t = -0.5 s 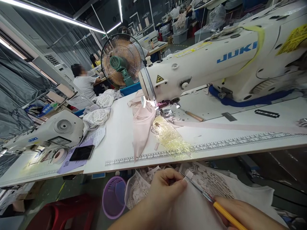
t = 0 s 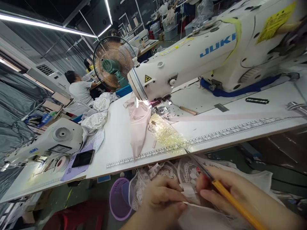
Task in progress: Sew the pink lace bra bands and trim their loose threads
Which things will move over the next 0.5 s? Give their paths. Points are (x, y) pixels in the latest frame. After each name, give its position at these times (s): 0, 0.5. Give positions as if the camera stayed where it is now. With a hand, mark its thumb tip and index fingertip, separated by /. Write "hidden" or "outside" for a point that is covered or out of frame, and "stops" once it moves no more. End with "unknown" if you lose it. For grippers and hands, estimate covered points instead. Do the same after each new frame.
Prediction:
scissors with orange and red handles: (215, 183) (207, 201)
pale pink lace bra: (197, 214) (189, 215)
left hand: (187, 205)/(192, 205) (182, 194)/(180, 199)
right hand: (199, 190)/(200, 191) (186, 192)/(196, 199)

